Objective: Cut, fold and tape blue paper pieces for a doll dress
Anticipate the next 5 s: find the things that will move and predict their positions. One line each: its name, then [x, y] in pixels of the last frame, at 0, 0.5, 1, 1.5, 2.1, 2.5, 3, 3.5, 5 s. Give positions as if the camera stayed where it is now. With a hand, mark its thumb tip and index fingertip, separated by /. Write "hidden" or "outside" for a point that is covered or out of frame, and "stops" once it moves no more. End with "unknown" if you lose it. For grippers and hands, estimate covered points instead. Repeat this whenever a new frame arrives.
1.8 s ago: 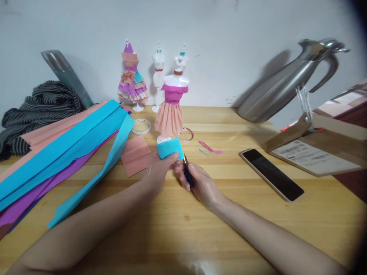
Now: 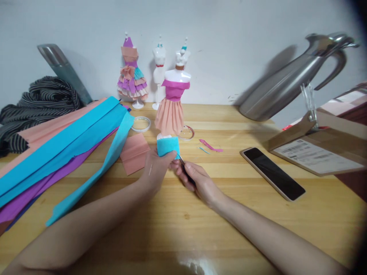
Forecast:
small blue paper piece: [169, 147] [168, 148] [173, 152] [177, 155] [178, 153] [177, 153] [170, 146] hidden [171, 150]
blue-handled thread snips: [186, 170] [185, 170] [191, 165] [197, 161] [199, 157] [199, 156] [190, 167] [189, 170] [189, 169]
left hand: [178, 153]/[176, 159] [177, 153]/[176, 158] [184, 156]/[183, 156] [187, 161]/[184, 161] [189, 158]/[187, 161] [188, 162]/[185, 163] [181, 153]/[179, 160] unknown

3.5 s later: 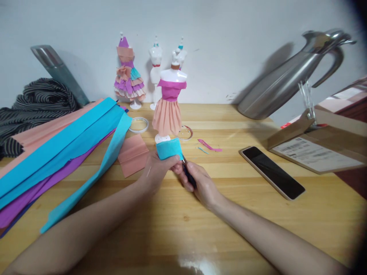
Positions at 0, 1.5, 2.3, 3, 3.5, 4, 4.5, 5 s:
right hand: [186, 161]/[177, 172] [185, 162]/[179, 172] [185, 162]/[181, 173] [185, 161]/[186, 175] [185, 162]/[188, 176] [185, 161]/[187, 175] [185, 161]/[187, 175] [185, 161]/[184, 174]

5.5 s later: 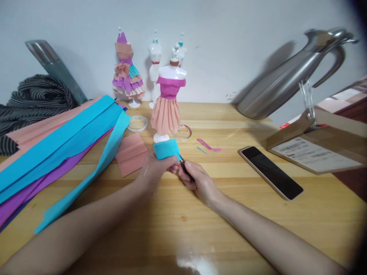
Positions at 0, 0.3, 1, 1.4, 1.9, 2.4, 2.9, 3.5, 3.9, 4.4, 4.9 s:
small blue paper piece: [166, 150] [164, 145] [182, 167] [183, 165] [181, 161] [182, 158] [186, 160] [186, 164] stops
blue-handled thread snips: [185, 167] [194, 162] [197, 156] [198, 154] [196, 154] [199, 154] [211, 149] [209, 149] [208, 149] [211, 150] [207, 150]
left hand: [180, 158]/[178, 163] [177, 154]/[174, 157] [187, 181]/[183, 182] [188, 177]/[182, 178] [184, 161]/[183, 160] [179, 157]/[179, 161] [179, 158]/[181, 155] [177, 161]/[182, 159] [180, 161]/[181, 158] [182, 165]/[183, 164] [178, 165]/[182, 166]
right hand: [184, 161]/[181, 174] [183, 163]/[187, 169] [182, 167]/[190, 166] [184, 166]/[191, 165] [185, 164]/[189, 161] [185, 159]/[192, 158] [196, 158]/[197, 156] [197, 160]/[195, 158] [196, 160]/[197, 157] [199, 164]/[201, 160] [198, 160]/[198, 163]

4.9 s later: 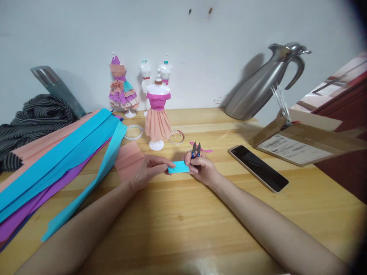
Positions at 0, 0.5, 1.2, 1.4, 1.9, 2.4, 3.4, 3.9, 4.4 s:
blue-handled thread snips: [196, 152] [193, 151] [187, 157] [190, 153] [190, 154] [195, 155] [188, 163] [184, 170] [183, 175]
left hand: [171, 168]/[174, 168] [174, 169]/[175, 156] [176, 170]/[170, 174] [174, 172]/[172, 171] [176, 169]/[172, 177] [172, 163]/[172, 169] [173, 167]/[175, 172] [172, 166]/[173, 174] [173, 165]/[173, 174]
right hand: [188, 162]/[189, 164] [180, 163]/[187, 157] [174, 171]/[177, 159] [176, 166]/[179, 155] [176, 167]/[179, 156] [183, 156]/[180, 159] [175, 166]/[179, 168] [179, 169]/[174, 169] [183, 170]/[172, 170]

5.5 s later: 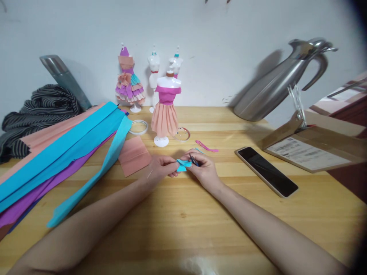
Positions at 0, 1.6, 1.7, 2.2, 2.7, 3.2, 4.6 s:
small blue paper piece: [183, 166] [181, 167] [181, 167] [180, 165] [181, 166] [181, 169] [170, 154]
blue-handled thread snips: [194, 160] [191, 158] [187, 161] [192, 158] [191, 157] [193, 158] [189, 151]
left hand: [180, 166]/[180, 170] [178, 165]/[180, 172] [179, 165]/[180, 173] [182, 166]/[180, 167] [182, 167]/[180, 170] [184, 168]/[179, 174] [180, 157]/[176, 155]
right hand: [182, 162]/[182, 162] [186, 162]/[179, 161] [182, 165]/[179, 162] [180, 162]/[182, 163] [182, 161]/[182, 160] [180, 162]/[184, 165] [190, 152]/[183, 157]

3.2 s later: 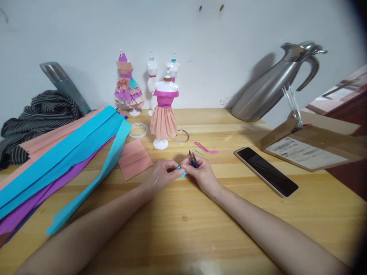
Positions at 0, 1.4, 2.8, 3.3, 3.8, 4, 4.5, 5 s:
small blue paper piece: [181, 171] [170, 156] [169, 166] [171, 167] [171, 169] [172, 169] [172, 170] [174, 173]
blue-handled thread snips: [193, 160] [189, 153] [181, 166] [181, 168] [182, 170] [182, 170] [183, 171] [184, 175]
left hand: [185, 170]/[179, 176] [180, 159]/[176, 157] [178, 170]/[176, 168] [179, 170]/[178, 168] [180, 172]/[178, 169] [180, 173]/[179, 171] [180, 173]/[180, 174] [183, 177]/[183, 177]
right hand: [180, 164]/[185, 167] [190, 154]/[183, 159] [180, 171]/[178, 173] [180, 171]/[177, 174] [180, 173]/[180, 178] [181, 173]/[182, 179] [181, 174]/[186, 180] [182, 178]/[187, 183]

